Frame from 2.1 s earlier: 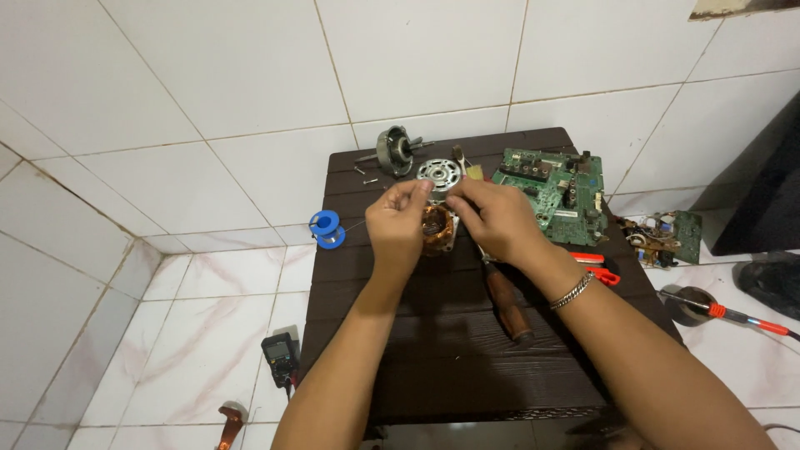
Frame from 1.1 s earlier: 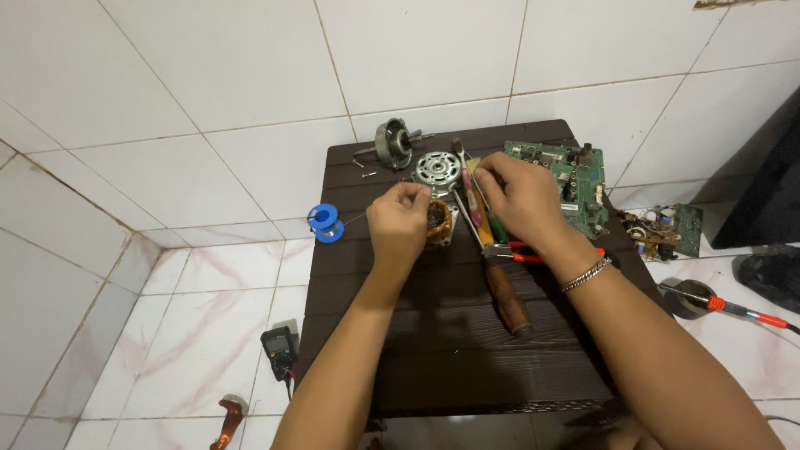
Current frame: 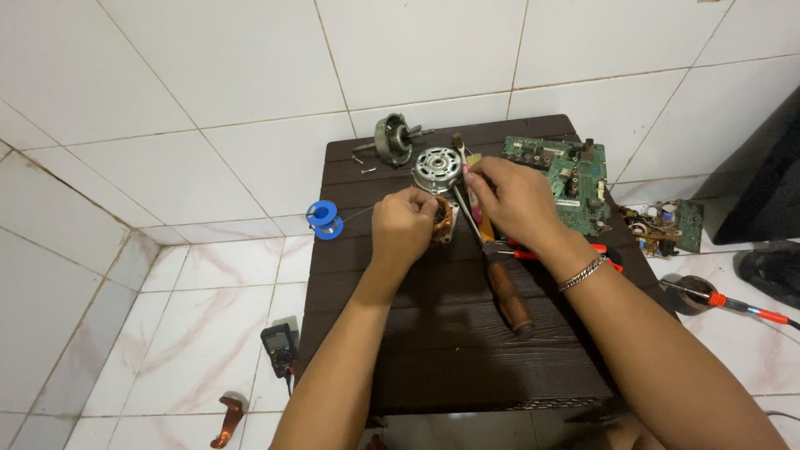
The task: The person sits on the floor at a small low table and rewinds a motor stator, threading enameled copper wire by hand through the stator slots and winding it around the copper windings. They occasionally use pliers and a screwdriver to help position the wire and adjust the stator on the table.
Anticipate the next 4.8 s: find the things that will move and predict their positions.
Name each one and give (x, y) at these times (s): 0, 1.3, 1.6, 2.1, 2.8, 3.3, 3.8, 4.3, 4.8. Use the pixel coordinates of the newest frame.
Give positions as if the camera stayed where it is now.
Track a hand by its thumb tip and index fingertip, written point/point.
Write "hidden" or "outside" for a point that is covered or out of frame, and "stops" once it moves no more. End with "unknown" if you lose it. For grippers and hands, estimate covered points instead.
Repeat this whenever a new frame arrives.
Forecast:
thin copper wire strand: (462, 165) (448, 188) (456, 175) hidden hidden hidden hidden hidden hidden
left hand: (431, 206)/(433, 206) (431, 191)/(430, 202) (406, 170)/(412, 191) (411, 173)/(409, 193) (406, 172)/(404, 192) (403, 172)/(403, 192) (412, 178)/(407, 196) (416, 184)/(410, 198) (415, 184)/(409, 199)
right hand: (470, 176)/(472, 178) (493, 175)/(487, 191) (509, 153)/(512, 160) (479, 197)/(478, 187) (482, 211)/(480, 214) (622, 85)/(613, 110) (473, 222)/(465, 210) (530, 156)/(510, 167) (518, 151)/(493, 136)

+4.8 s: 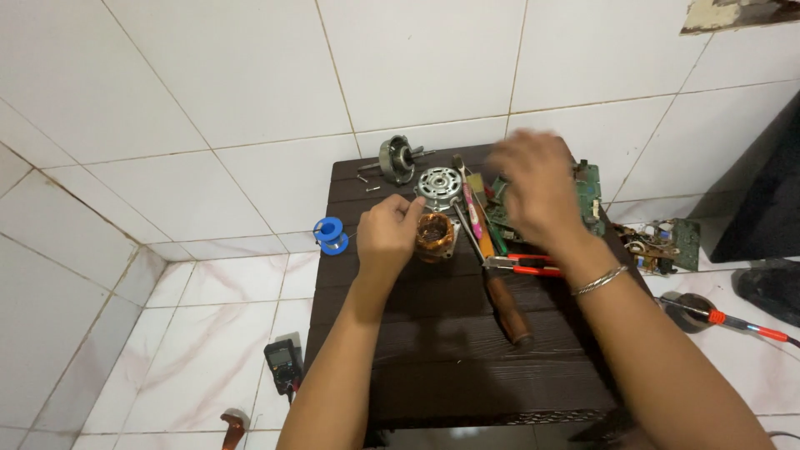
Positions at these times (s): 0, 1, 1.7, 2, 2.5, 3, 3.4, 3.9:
left hand: (418, 205)/(413, 219) (442, 223)/(436, 221) (444, 233)/(440, 231) (447, 234)/(442, 230) (448, 249)/(444, 230) (450, 248)/(443, 240) (453, 252)/(443, 242) (461, 247)/(447, 247)
right hand: (515, 175)/(492, 160) (528, 173)/(509, 174) (463, 268)/(468, 258) (472, 247)/(474, 249) (482, 260)/(477, 265) (487, 234)/(475, 253) (478, 214)/(467, 225) (473, 199)/(465, 208)

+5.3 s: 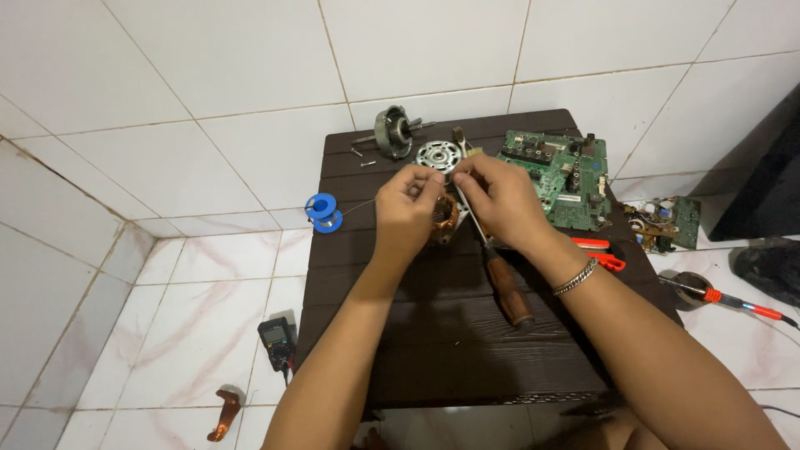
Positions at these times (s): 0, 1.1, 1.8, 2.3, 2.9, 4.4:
thin copper wire strand: (449, 179) (446, 180) hidden hidden hidden (431, 181)
left hand: (440, 179)/(443, 180) (412, 173)/(432, 174) (437, 172)/(454, 175) (427, 160)/(450, 171) (404, 154)/(432, 167) (413, 162)/(441, 168)
right hand: (457, 180)/(455, 175) (459, 183)/(455, 181) (451, 177)/(443, 179) (444, 205)/(436, 194) (436, 198)/(429, 194) (439, 198)/(433, 191)

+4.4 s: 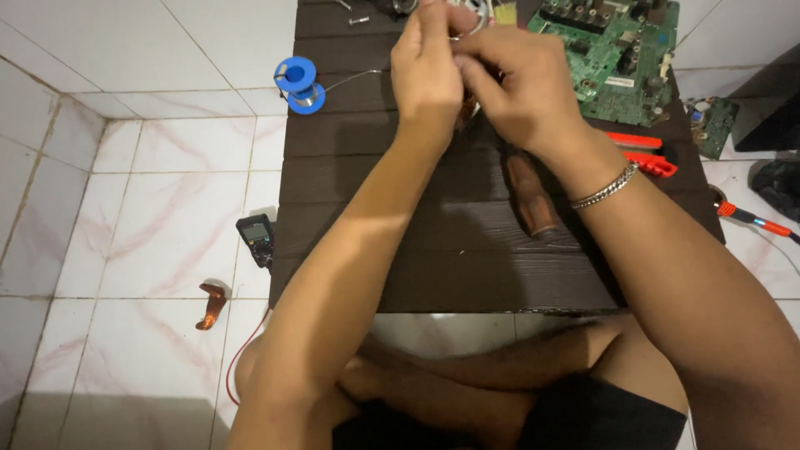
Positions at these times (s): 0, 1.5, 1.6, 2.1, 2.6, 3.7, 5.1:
thin copper wire strand: (454, 40) (458, 50) (467, 46) (514, 22) (490, 22) (491, 36) (516, 10)
left hand: (430, 7)/(468, 23) outside outside/(482, 17) (497, 6)/(515, 55) outside/(506, 23) (477, 35)/(475, 36) (464, 72)/(459, 82)
right hand: (464, 67)/(457, 55) (460, 66)/(453, 47) (456, 74)/(448, 69) (532, 16)/(528, 12) (492, 21)/(483, 13) (508, 53)/(509, 59) (527, 40)/(525, 48)

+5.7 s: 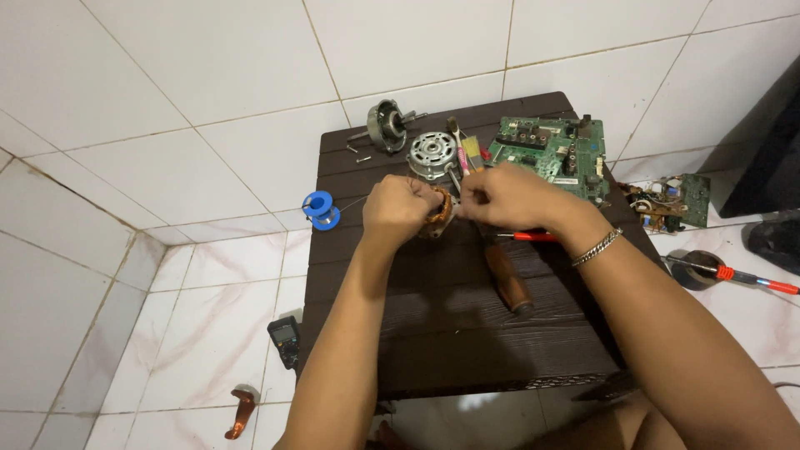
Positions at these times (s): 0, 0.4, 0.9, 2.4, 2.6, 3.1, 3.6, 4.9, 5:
motor stator with copper windings: (436, 211) (436, 210) (421, 213) (409, 230) (420, 225) (411, 225) stops
thin copper wire strand: (454, 205) (452, 203) hidden hidden outside outside (566, 120) (525, 160) (525, 159)
left hand: (435, 199)/(432, 205) (432, 196)/(431, 202) (422, 176)/(415, 194) (406, 157)/(411, 182) (408, 159)/(411, 183) (461, 205)/(418, 136) (471, 122)/(505, 127) (517, 147)/(522, 138) (514, 148)/(521, 138)
right hand: (466, 212)/(472, 210) (459, 216)/(471, 211) (524, 116)/(527, 124) outside outside outside (597, 119)/(586, 118) (549, 172)/(523, 165) (547, 173)/(521, 166)

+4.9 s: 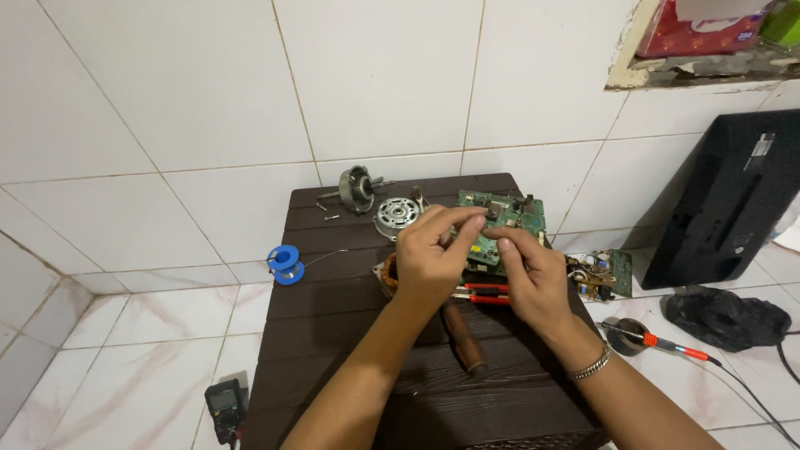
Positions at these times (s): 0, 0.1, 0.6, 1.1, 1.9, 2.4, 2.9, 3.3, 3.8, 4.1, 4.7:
thin copper wire strand: (485, 229) (484, 228) (493, 231) (502, 234) (496, 236) (491, 237) (493, 234) (499, 230) (500, 228) (507, 225) hidden
left hand: (478, 217)/(483, 211) (476, 218)/(482, 211) (484, 230)/(491, 229) (492, 240)/(498, 242) (487, 252)/(492, 255) (482, 228)/(490, 241) (483, 229)/(490, 225) (490, 232)/(490, 228) (469, 229)/(471, 216) (448, 207)/(461, 237) (467, 269)/(463, 247)
right hand: (504, 240)/(482, 233) (502, 241)/(481, 234) (496, 240)/(477, 234) (520, 227)/(497, 227) (507, 235)/(499, 216) (500, 236)/(495, 233) (497, 239)/(494, 235) (510, 232)/(506, 229) (537, 214)/(533, 221) (595, 209)/(591, 211) (751, 258)/(752, 225)

